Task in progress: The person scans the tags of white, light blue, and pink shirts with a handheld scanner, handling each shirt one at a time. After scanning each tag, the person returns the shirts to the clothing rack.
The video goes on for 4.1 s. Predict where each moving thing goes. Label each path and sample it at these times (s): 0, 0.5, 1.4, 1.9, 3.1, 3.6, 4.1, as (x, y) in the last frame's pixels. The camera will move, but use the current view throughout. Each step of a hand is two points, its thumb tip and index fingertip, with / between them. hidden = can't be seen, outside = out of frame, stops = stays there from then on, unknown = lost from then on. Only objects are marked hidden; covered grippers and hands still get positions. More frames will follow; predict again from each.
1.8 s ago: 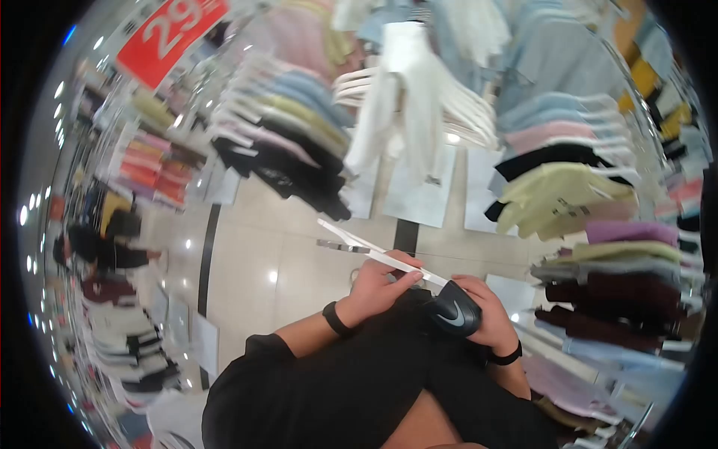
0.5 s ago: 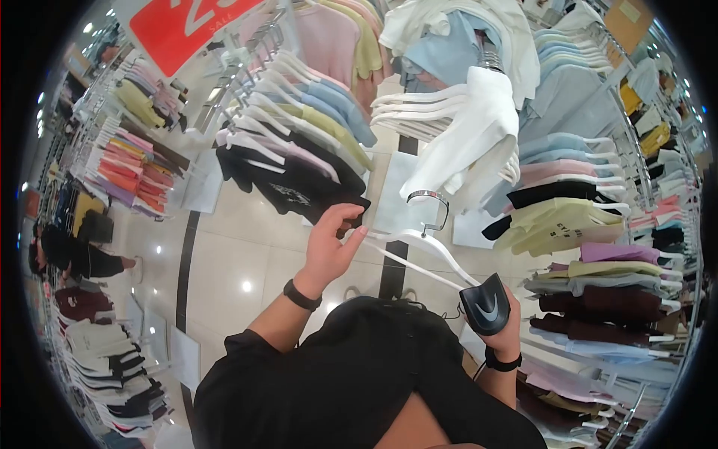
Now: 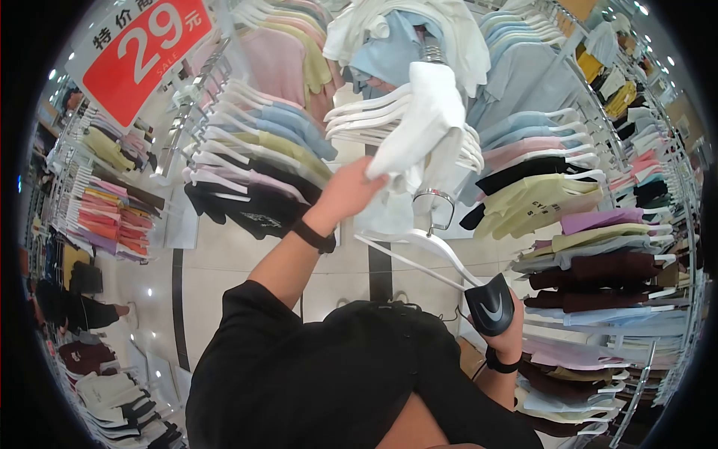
black handheld barcode scanner: (489, 305) (515, 319) (565, 310) (571, 297) (454, 291) (453, 280) (472, 298)
white plastic hanger: (423, 249) (460, 252) (505, 242) (533, 191) (403, 144) (395, 127) (384, 190)
white T-shirt with small print: (418, 129) (394, 97) (265, 273) (282, 359) (378, 301) (382, 275) (350, 270)
left hand: (387, 179)/(380, 166) (330, 68)/(331, 32) (119, 339)/(124, 322) (190, 354)/(205, 328) (386, 298)/(387, 268) (356, 295)/(355, 283) (273, 229)/(279, 223)
right hand: (470, 317)/(486, 295) (488, 328)/(508, 307) (544, 333)/(546, 309) (554, 318)/(553, 291) (407, 295)/(415, 274) (396, 280)/(407, 258) (436, 299)/(437, 284)

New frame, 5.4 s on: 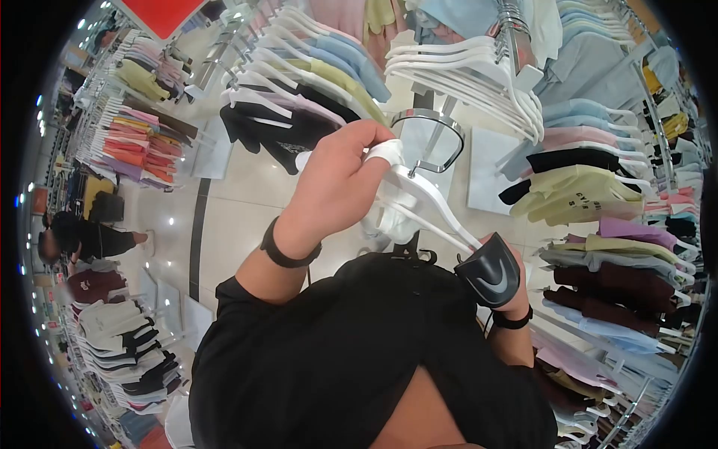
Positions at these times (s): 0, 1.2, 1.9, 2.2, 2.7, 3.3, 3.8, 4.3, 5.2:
black handheld barcode scanner: (489, 271) (479, 225) (503, 206) (501, 207) (500, 225) (469, 266) (495, 253) (466, 224) (341, 192)
white plastic hanger: (409, 193) (405, 125) (378, 200) (366, 200) (381, 213) (385, 216) (428, 201) (395, 164) (292, 148)
white T-shirt with small print: (393, 202) (369, 181) (386, 224) (390, 229) (415, 231) (408, 238) (392, 227) (367, 203) (296, 196)
left hand: (386, 162)/(391, 147) (362, 142)/(357, 126) (336, 203)/(341, 182) (334, 201)/(337, 185) (356, 217)/(361, 198) (351, 227)/(357, 206) (298, 214)/(298, 192) (287, 190)/(291, 180) (227, 177)/(224, 162)
right hand: (467, 279)/(477, 260) (451, 249)/(462, 236) (483, 231)/(489, 216) (484, 238)/(489, 221) (473, 247)/(485, 227) (463, 280)/(463, 249) (474, 260)/(484, 230) (444, 240)/(456, 196) (333, 216)/(335, 176)

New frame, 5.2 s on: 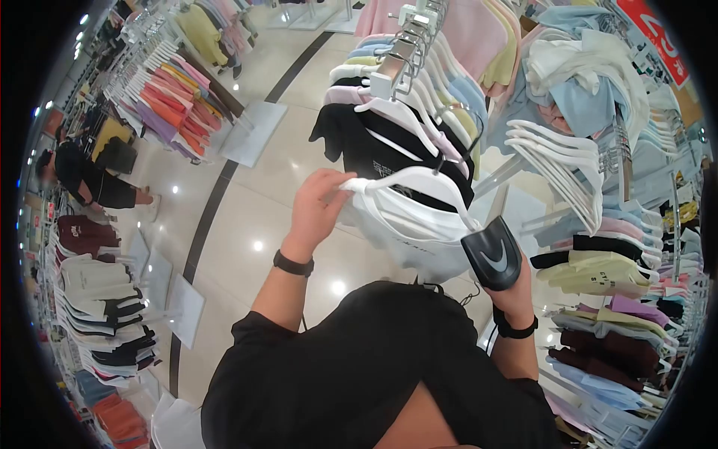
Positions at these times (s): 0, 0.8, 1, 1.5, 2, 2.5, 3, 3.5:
black handheld barcode scanner: (491, 254) (438, 191) (446, 199) (490, 262) (514, 305) (519, 316) (528, 305) (509, 351)
white plastic hanger: (424, 185) (378, 142) (381, 138) (383, 144) (387, 148) (396, 150) (407, 158) (407, 158)
white T-shirt with small print: (409, 233) (383, 189) (382, 186) (395, 193) (398, 195) (407, 196) (378, 190) (378, 190)
left hand: (349, 193)/(354, 176) (335, 145)/(333, 128) (347, 145)/(343, 123) (415, 115)/(392, 88) (394, 96)/(386, 88) (396, 98)/(384, 87) (368, 247)/(364, 249) (411, 291)/(402, 289)
right hand: (477, 272)/(489, 237) (429, 220)/(440, 180) (436, 226)/(448, 183) (476, 280)/(483, 258) (497, 319)/(505, 305) (505, 331)/(514, 316) (519, 320)/(525, 314) (500, 356)/(498, 361)

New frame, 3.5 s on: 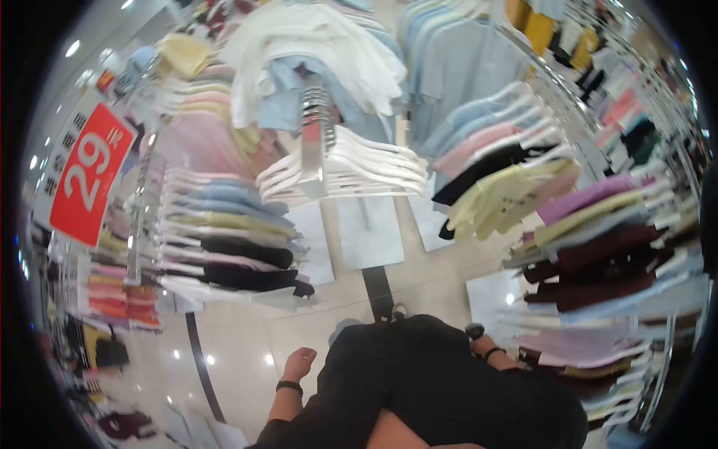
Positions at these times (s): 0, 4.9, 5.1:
black handheld barcode scanner: (475, 332) (464, 303) (457, 306)
left hand: (315, 352)/(312, 353) (240, 283)/(224, 271) (270, 279)/(264, 271)
right hand: (469, 343)/(471, 348) (460, 316)/(463, 318) (454, 319)/(458, 319)

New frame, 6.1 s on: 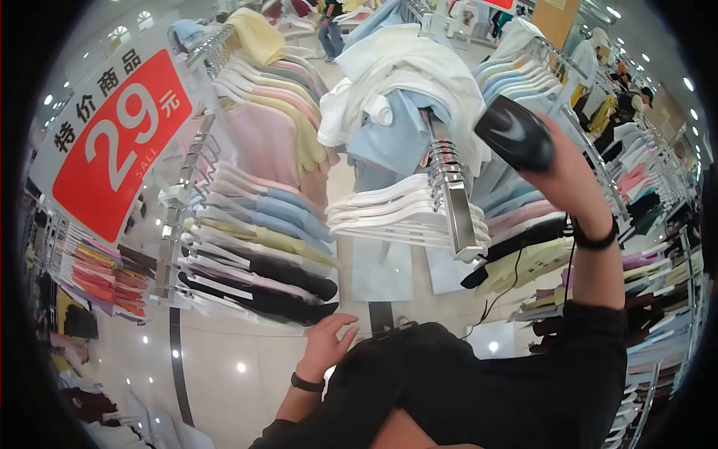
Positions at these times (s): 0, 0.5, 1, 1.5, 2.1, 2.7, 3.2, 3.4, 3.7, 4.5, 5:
black handheld barcode scanner: (514, 135) (405, 75) (490, 52) (688, 168) (630, 316) (519, 418) (547, 408) (525, 411) stops
white shirt: (404, 65) (370, 69) (413, 92) (577, 126) (525, 345) (463, 389) (493, 423) (487, 428) (482, 423) stops
left hand: (357, 330)/(355, 321) (352, 339)/(348, 331) (358, 320)/(354, 306) (375, 310)/(379, 283) (416, 345)/(427, 329) (435, 360)/(442, 336) (465, 420)/(463, 383) (479, 441)/(484, 412) (473, 429)/(471, 395) (470, 418)/(472, 397) (464, 413)/(467, 398)
right hand: (521, 170)/(518, 128) (431, 95)/(411, 61) (489, 89)/(487, 59) (646, 152)/(665, 141) (583, 349)/(592, 281) (510, 432)/(497, 412) (530, 427)/(527, 408) (513, 429)/(509, 409) stops

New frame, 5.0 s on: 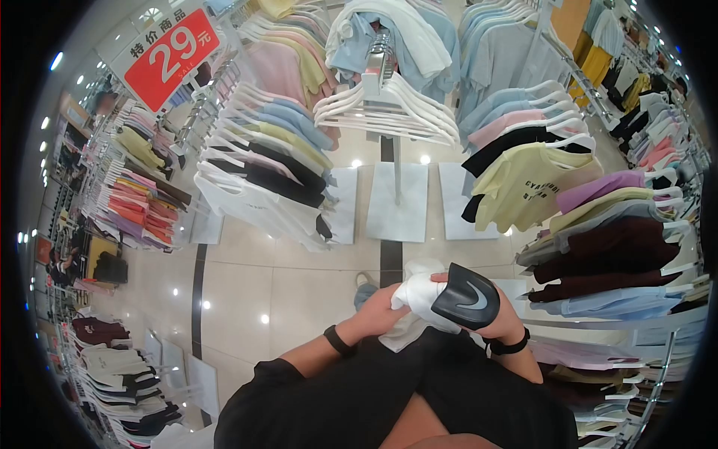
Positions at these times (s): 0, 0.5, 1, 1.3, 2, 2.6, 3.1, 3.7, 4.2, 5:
black handheld barcode scanner: (467, 297) (466, 289) (429, 239) (434, 123) (450, 156) (431, 201) (475, 163) (511, 155) (514, 144) (441, 155)
white shirt: (417, 303) (418, 298) (391, 252) (364, 211) (331, 160) (364, 158) (433, 180) (445, 175) (448, 166) (359, 198)
left hand: (413, 308)/(420, 291) (419, 307)/(424, 283) (394, 261)/(398, 243) (357, 213)/(362, 194) (309, 157)/(322, 147) (344, 150)/(366, 142) (420, 203)/(420, 182) (404, 180)/(406, 172) (401, 181)/(400, 176) (350, 182)/(351, 179)
right hand: (450, 321)/(441, 283) (453, 319)/(442, 271) (419, 262)/(408, 216) (419, 159)/(419, 110) (426, 186)/(425, 158) (429, 216)/(423, 180) (448, 190)/(453, 161) (485, 179)/(496, 144) (489, 166)/(498, 136) (437, 170)/(438, 143)

